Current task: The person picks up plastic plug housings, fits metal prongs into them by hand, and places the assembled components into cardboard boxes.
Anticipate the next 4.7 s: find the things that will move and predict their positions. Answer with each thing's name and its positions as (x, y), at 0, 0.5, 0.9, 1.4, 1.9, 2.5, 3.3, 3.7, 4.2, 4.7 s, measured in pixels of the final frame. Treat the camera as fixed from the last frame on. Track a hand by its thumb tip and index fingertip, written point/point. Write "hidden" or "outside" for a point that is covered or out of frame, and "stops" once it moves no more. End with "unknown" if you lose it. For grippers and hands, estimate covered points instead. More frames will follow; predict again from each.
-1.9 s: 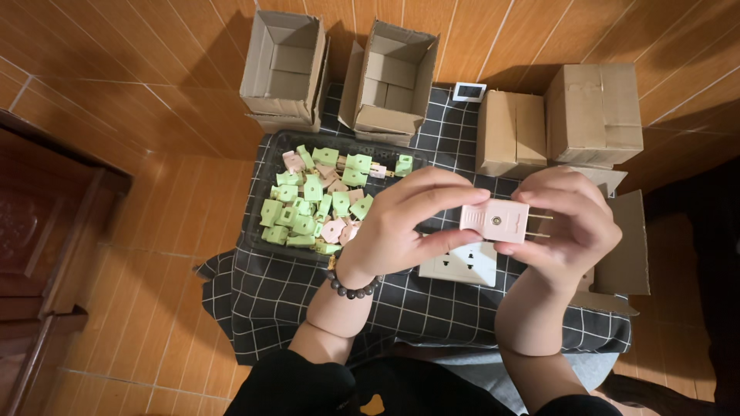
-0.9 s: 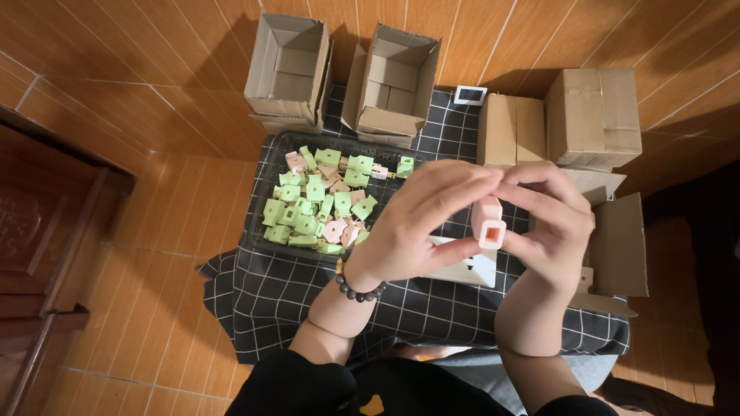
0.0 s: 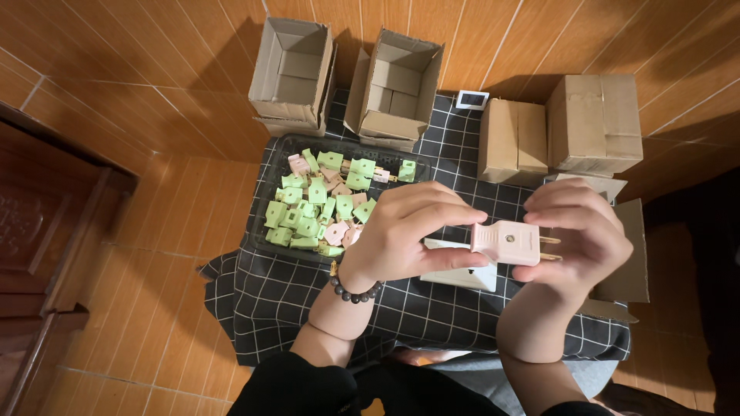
pink two-prong plug: (508, 243) (500, 232) (507, 228) (490, 220) (506, 234) (501, 230) (503, 226) (499, 230) (499, 226) (512, 234)
left hand: (488, 263)/(481, 216) (482, 227)/(487, 197) (478, 222)/(490, 192) (484, 246)/(489, 208) (479, 259)/(482, 207) (480, 246)/(483, 200) (486, 240)/(487, 197) (485, 255)/(482, 202) (481, 239)/(491, 204) (481, 235)/(492, 198)
right hand: (516, 275)/(531, 216) (499, 254)/(527, 226) (499, 252)/(514, 206) (485, 230)/(509, 197) (510, 257)/(520, 215) (505, 249)/(522, 215) (495, 240)/(513, 205) (491, 252)/(501, 210) (489, 235)/(504, 202) (497, 246)/(521, 212)

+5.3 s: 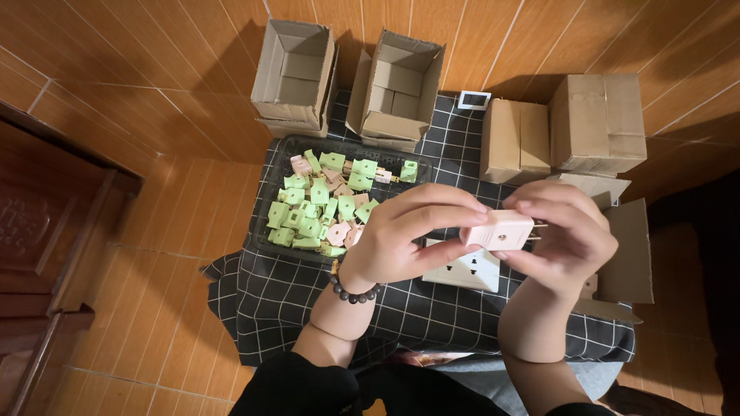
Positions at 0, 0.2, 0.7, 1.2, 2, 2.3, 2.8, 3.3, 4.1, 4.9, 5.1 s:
pink two-prong plug: (499, 231) (505, 245) (499, 235) (504, 234) (488, 229) (492, 220) (500, 229) (488, 226) (480, 229) (435, 244) hidden
left hand: (471, 243)/(480, 218) (487, 268)/(481, 224) (489, 226)/(497, 202) (488, 233)/(497, 201) (495, 255)/(496, 228) (487, 249)/(485, 219) (479, 250)/(469, 207) (496, 249)/(498, 228) (484, 253)/(490, 203) (434, 258)/(434, 240) (443, 266)/(439, 248)
right hand: (496, 245)/(519, 204) (512, 283)/(520, 223) (482, 263)/(513, 228) (491, 263)/(525, 223) (482, 238)/(481, 195) (490, 228)/(503, 189) (513, 262)/(512, 205) (484, 230)/(481, 195) (491, 243)/(499, 206) (450, 288)/(463, 236) (451, 283)/(465, 236)

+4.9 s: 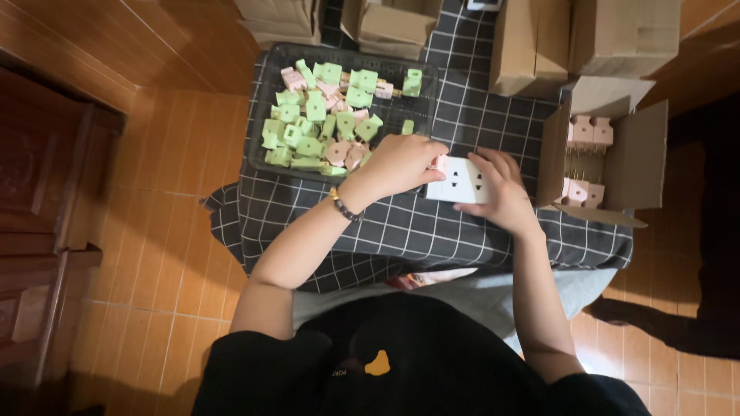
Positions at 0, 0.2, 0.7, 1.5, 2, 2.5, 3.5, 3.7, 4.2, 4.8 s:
pink two-prong plug: (441, 164) hidden hidden hidden hidden hidden hidden hidden (506, 167) (539, 192)
left hand: (440, 179)/(439, 160) (448, 188)/(444, 170) (479, 181)/(474, 183) (468, 172)/(465, 168) (474, 180)/(484, 181) (508, 176)/(509, 171) (488, 165)/(485, 169) (487, 167)/(486, 170) (518, 185)/(508, 157) (532, 221)/(558, 167)
right hand: (454, 210)/(469, 156) (455, 206)/(471, 156) (458, 205)/(476, 152) (453, 199)/(476, 150) (461, 199)/(489, 146) (466, 198)/(486, 162) (465, 198)/(488, 149) (465, 198)/(488, 150) (469, 197)/(491, 159) (547, 209)/(575, 155)

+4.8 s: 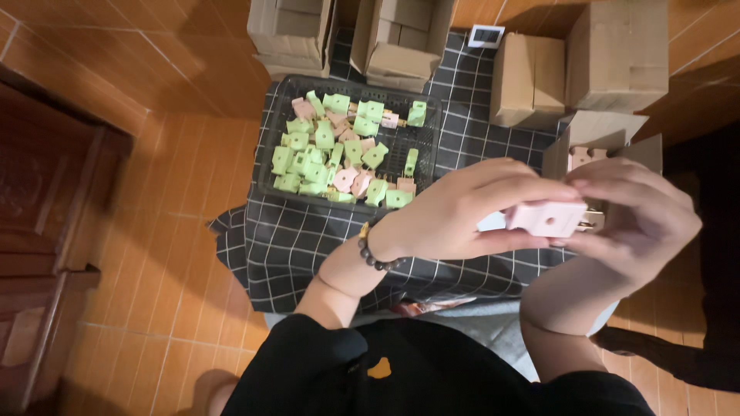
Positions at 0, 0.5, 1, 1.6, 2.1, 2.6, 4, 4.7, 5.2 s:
pink two-prong plug: (547, 218) (519, 176) (522, 145) (512, 143) (516, 146) (510, 140) (527, 137) (533, 119) (531, 120)
left hand: (541, 247)/(566, 195) (500, 189)/(513, 151) (490, 149)/(510, 111) (484, 155)/(505, 106) (497, 161)/(502, 115) (487, 151)/(501, 97) (511, 148)/(517, 114) (507, 136)/(511, 113) (500, 126)/(517, 102)
right hand: (554, 235)/(580, 183) (525, 194)/(545, 151) (523, 170)/(554, 133) (514, 173)/(543, 134) (519, 180)/(550, 126) (510, 171)/(543, 129) (532, 152)/(553, 129) (538, 144)/(563, 125) (529, 141)/(548, 141)

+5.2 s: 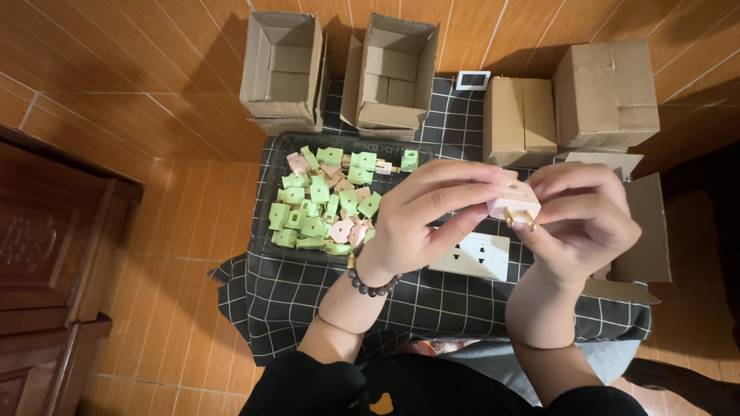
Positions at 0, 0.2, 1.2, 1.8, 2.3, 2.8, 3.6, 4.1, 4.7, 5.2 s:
pink two-prong plug: (513, 200) (512, 199) (494, 200) (495, 201) (501, 197) (495, 196) (495, 196) (513, 200) (505, 200) (514, 201)
left hand: (481, 210)/(494, 190) (504, 234)/(504, 181) (488, 212)/(496, 179) (491, 216)/(501, 185) (481, 213)/(490, 182) (490, 219)/(497, 188) (487, 215)/(497, 181) (478, 199)/(489, 172) (482, 198)/(492, 166) (490, 217)/(497, 169)
right hand: (515, 216)/(535, 214) (507, 216)/(530, 212) (496, 209)/(505, 172) (495, 210)/(501, 173) (500, 207)/(522, 172) (498, 210)/(502, 167) (499, 208)/(498, 157) (505, 214)/(538, 183) (491, 212)/(517, 188) (502, 216)/(526, 187)

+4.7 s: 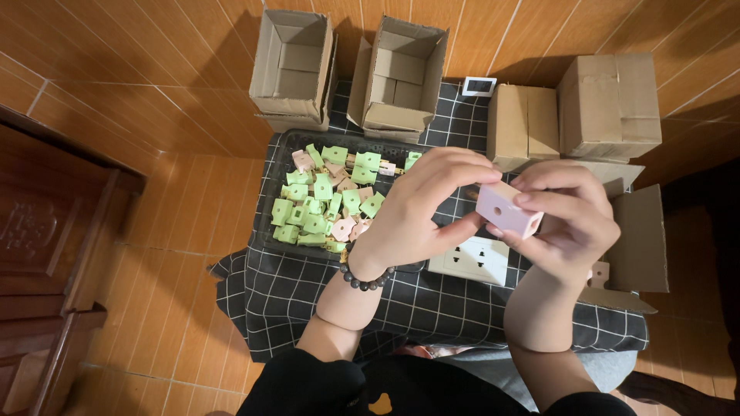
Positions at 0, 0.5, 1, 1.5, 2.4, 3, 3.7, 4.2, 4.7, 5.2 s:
left hand: (486, 208)/(496, 177) (493, 227)/(501, 180) (489, 228)/(498, 183) (490, 234)/(494, 190) (484, 225)/(488, 182) (490, 217)/(495, 171) (488, 237)/(487, 197) (495, 226)/(498, 191) (491, 208)/(503, 182) (483, 231)/(481, 191)
right hand: (494, 222)/(520, 200) (504, 226)/(529, 199) (499, 230)/(517, 187) (510, 245)/(536, 195) (515, 223)/(524, 188) (512, 216)/(520, 187) (511, 246)/(528, 193) (508, 249)/(537, 197) (506, 245)/(527, 205) (527, 247)/(531, 192)

